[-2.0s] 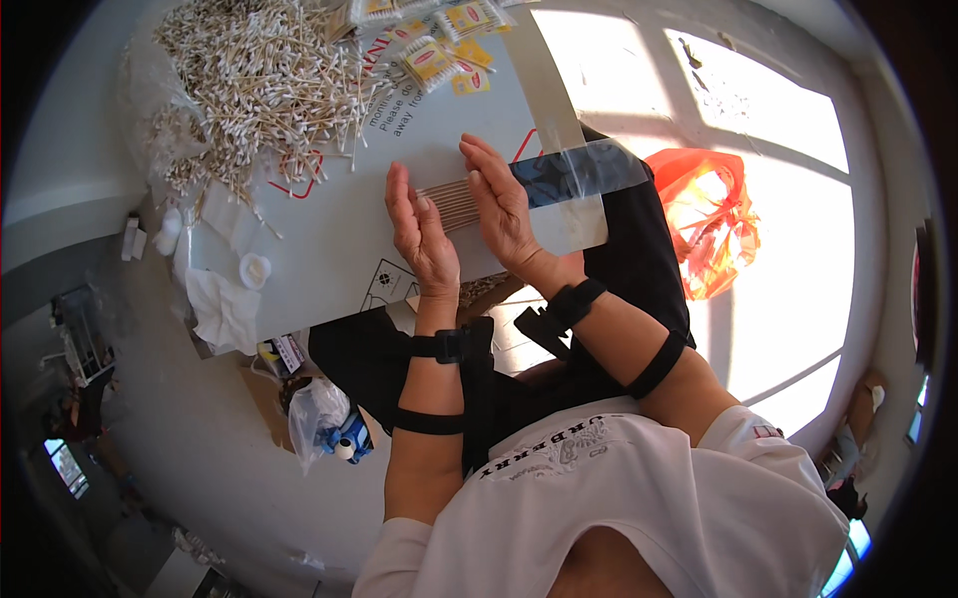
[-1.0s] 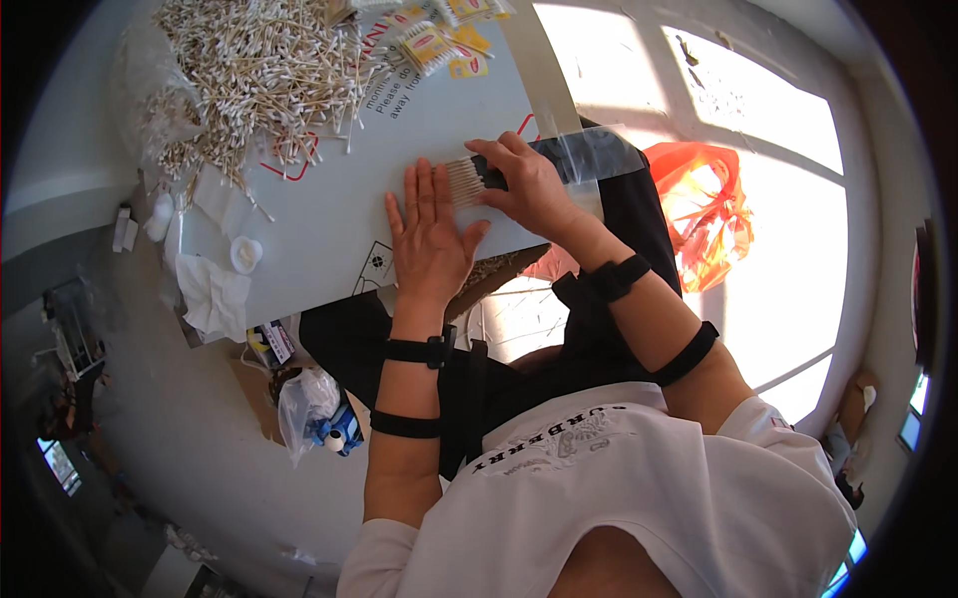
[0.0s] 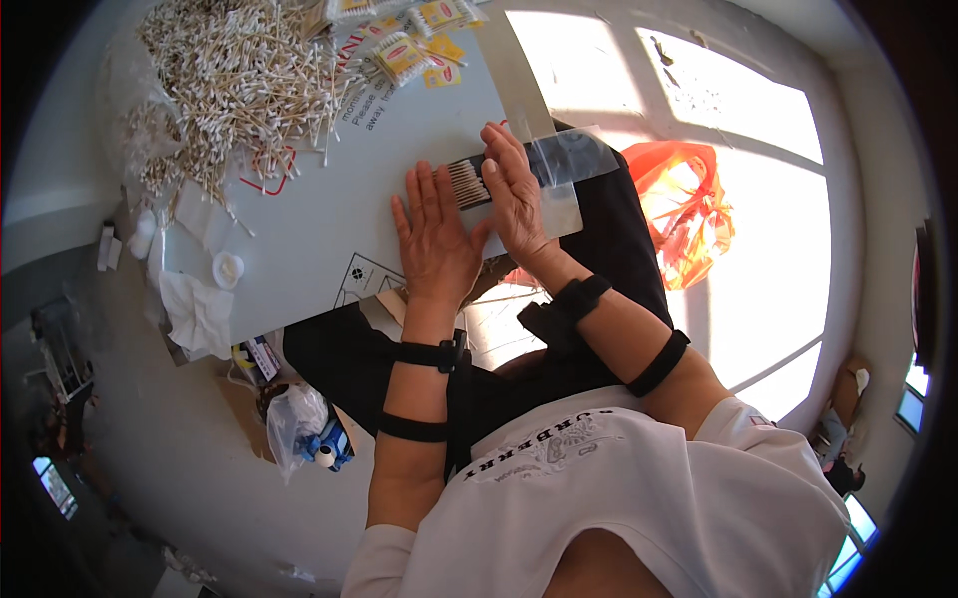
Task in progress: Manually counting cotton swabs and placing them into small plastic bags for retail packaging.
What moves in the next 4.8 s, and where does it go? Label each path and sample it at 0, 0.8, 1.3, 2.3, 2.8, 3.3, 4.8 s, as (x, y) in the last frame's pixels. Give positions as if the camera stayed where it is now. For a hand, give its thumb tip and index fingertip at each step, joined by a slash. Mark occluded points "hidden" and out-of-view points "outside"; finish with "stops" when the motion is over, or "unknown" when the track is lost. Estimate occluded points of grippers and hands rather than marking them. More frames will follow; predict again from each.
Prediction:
row of cotton swabs: (460, 185) (460, 185) (450, 189) (476, 181) (487, 176) (498, 172) (536, 166)
right hand: (484, 164)/(482, 131) (475, 172)/(464, 146) (499, 225)/(501, 220) (493, 196)/(482, 149) (529, 168)/(536, 154) (535, 181)/(540, 181) (562, 147)/(549, 153)

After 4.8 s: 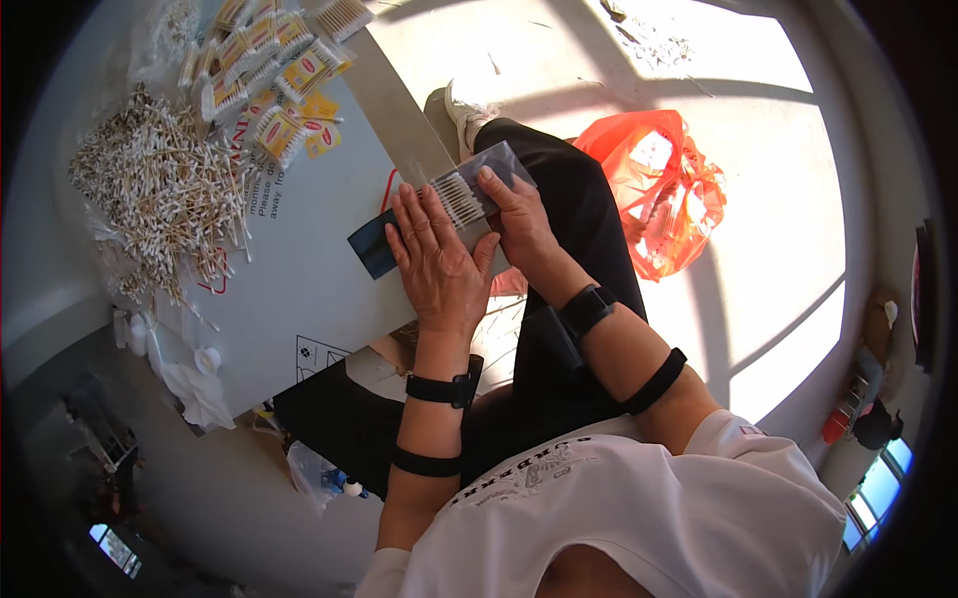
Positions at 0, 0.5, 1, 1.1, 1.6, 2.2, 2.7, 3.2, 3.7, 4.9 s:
yellow paper label: hidden hidden hidden hidden hidden hidden hidden (308, 150) (304, 165) (445, 205)
packet of cotton swabs with yellow label: (278, 135) (278, 135) (278, 135) (278, 135) (278, 135) (288, 127) (275, 134) (261, 141) (246, 149) (246, 149)
left hand: (492, 231)/(424, 186) (486, 230)/(411, 188) (467, 242)/(393, 204) unknown
right hand: (481, 169)/(471, 177) (471, 164)/(461, 182) (468, 166)/(460, 182) (466, 166)/(459, 182) (478, 169)/(468, 188) (478, 170)/(467, 190) (473, 172)/(462, 191) (471, 174)/(462, 193) (469, 169)/(460, 184) (462, 172)/(455, 184)

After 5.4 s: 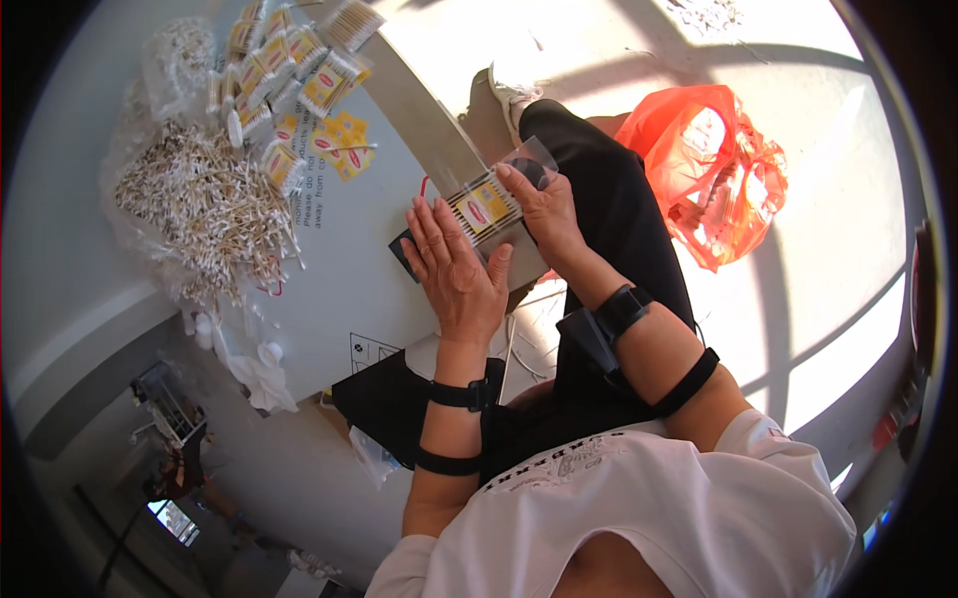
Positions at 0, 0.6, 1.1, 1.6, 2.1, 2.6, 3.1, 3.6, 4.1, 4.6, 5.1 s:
row of cotton swabs: (481, 208) (488, 202) (489, 202) (486, 204) (455, 222) stops
dark blue card strip: (469, 214) (465, 215) (466, 215) (458, 223) (379, 283) stops
small clear plastic bag: (513, 179) (516, 179) (514, 181) (516, 180) (487, 202) stops
row of cotton swabs: hidden hidden hidden hidden hidden (330, 257) (348, 244) (340, 252) (350, 268) (352, 257) (357, 251)
left hand: (512, 241)/(440, 199) (524, 242)/(455, 196) (522, 240)/(456, 192) (523, 234)/(452, 192) (318, 230)/(293, 233) (349, 263)/(341, 262) (373, 247)/(359, 243) (314, 256)/(305, 265) (336, 251)/(329, 251) (361, 244)/(357, 243) (409, 260)/(353, 232)
right hand: (500, 167)/(495, 178) (504, 164)/(497, 176) (508, 176)/(502, 176) (533, 167)/(531, 165) (408, 244)/(408, 237) (362, 206)/(324, 189) (373, 202)/(361, 191) (385, 221)/(368, 203) (387, 239)/(379, 229) (385, 227)/(385, 222) (390, 219)/(383, 211)

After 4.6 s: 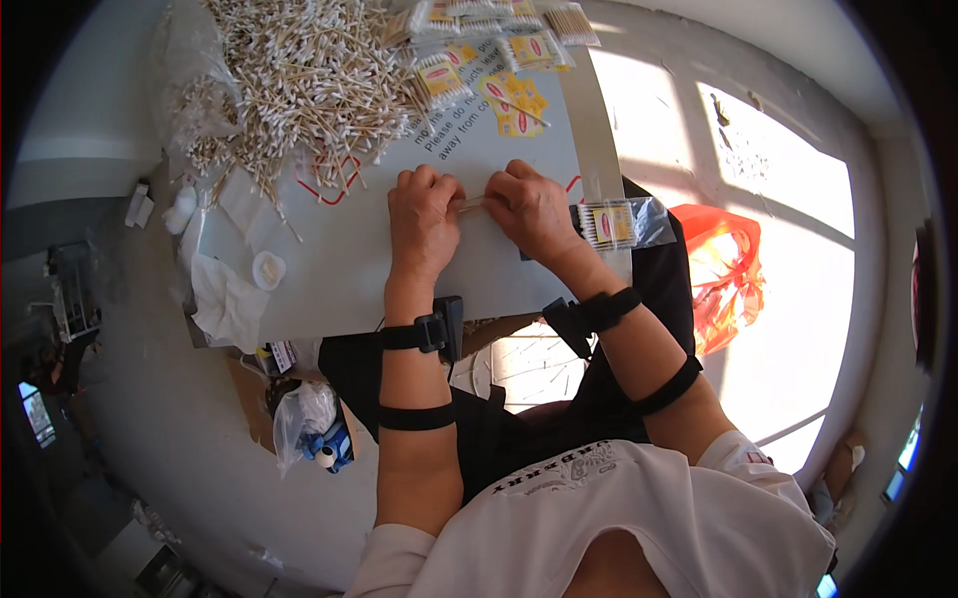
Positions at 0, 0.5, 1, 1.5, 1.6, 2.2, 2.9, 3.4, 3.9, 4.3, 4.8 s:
left hand: (451, 202)/(456, 197) (492, 240)/(460, 185) (490, 233)/(455, 180) (482, 252)/(453, 201) (458, 226)/(423, 185) (411, 192)/(406, 186) (384, 185)/(379, 170) (389, 180)/(387, 176) (425, 185)/(430, 178) (372, 197)/(368, 183) (361, 197)/(356, 175)
right hand: (492, 198)/(496, 194) (509, 194)/(507, 182) (503, 205)/(509, 204) (502, 194)/(506, 175) (487, 184)/(489, 166) (449, 129)/(455, 126) (478, 187)/(486, 169) (479, 192)/(486, 182) (480, 192)/(485, 189) (432, 169)/(432, 158) (462, 154)/(462, 151)

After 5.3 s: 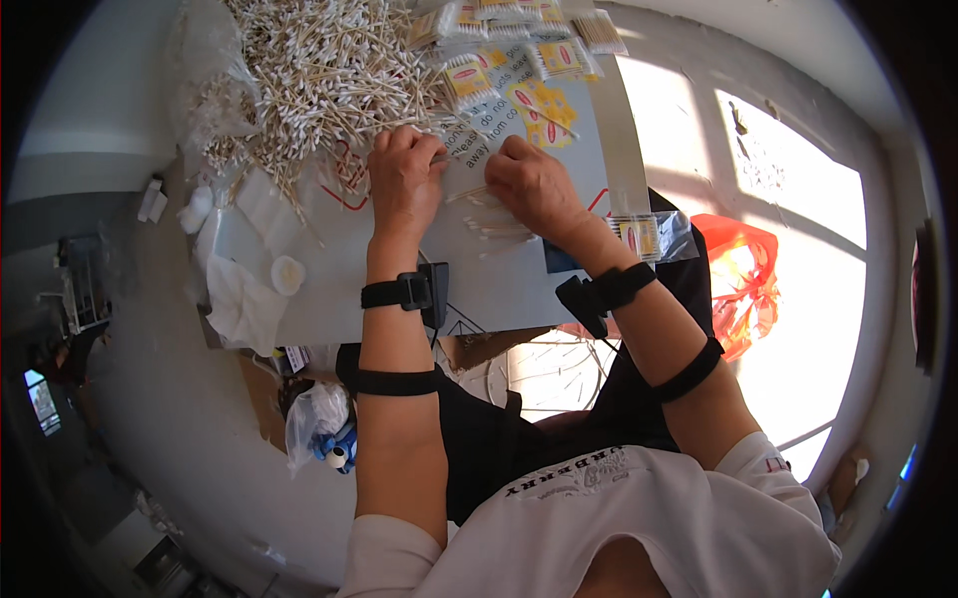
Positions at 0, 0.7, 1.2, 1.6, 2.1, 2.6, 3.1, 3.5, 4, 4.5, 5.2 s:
row of cotton swabs: (497, 221) (498, 226) (512, 223) (524, 236) (516, 230) (529, 226) (518, 234) (520, 229) (523, 242) (541, 275) (554, 246)
left hand: (435, 167)/(435, 162) (415, 242)/(411, 238) (487, 196)/(476, 161) (532, 259)/(501, 204) (503, 220)/(473, 178) (532, 252)/(510, 196) (479, 219)/(450, 179) (525, 239)/(484, 187) unknown
right hand: (495, 184)/(498, 180) (452, 161)/(454, 160) (507, 171)/(507, 171) (549, 211)/(535, 187) (540, 198)/(530, 171) (552, 193)/(534, 172) (567, 199)/(555, 173) (540, 229)/(534, 186) (539, 259)/(525, 217) (557, 277)/(544, 239) (575, 252)/(583, 255)

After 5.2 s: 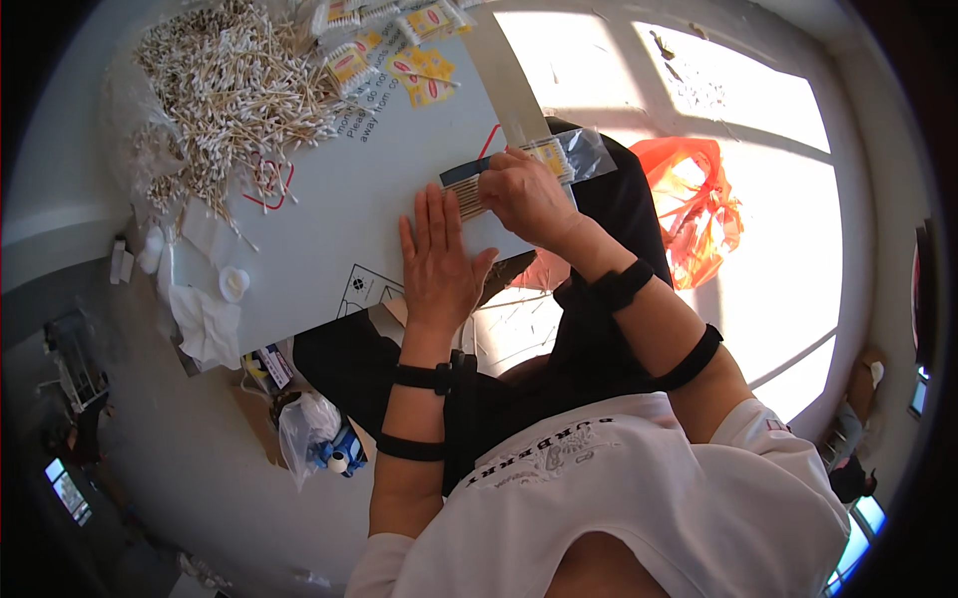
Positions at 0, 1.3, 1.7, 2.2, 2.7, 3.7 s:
row of cotton swabs: (545, 160) (545, 160) (545, 160) (545, 160) (527, 167) (523, 168)
dark blue card strip: (476, 170) (476, 170) (476, 170) (476, 170) (527, 171) (530, 166)
small clear plastic bag: (573, 155) (573, 155) (573, 155) (573, 155) (549, 157) (544, 159)
yellow paper label: (548, 158) (548, 158) (548, 158) (548, 158) (533, 164) (529, 166)
row of cotton swabs: (469, 197) (464, 195) (461, 200) (465, 194) (471, 187) (486, 180)
left hand: (490, 250)/(448, 193) (489, 245)/(446, 190) (489, 243)/(448, 189) (487, 241)/(445, 188) (495, 230)/(453, 177) (506, 221)/(465, 169)
right hand: (488, 197)/(495, 197) (490, 193)/(475, 168) (473, 212)/(458, 176) (480, 206)/(470, 170) (543, 127)/(560, 116) (529, 131)/(551, 152)

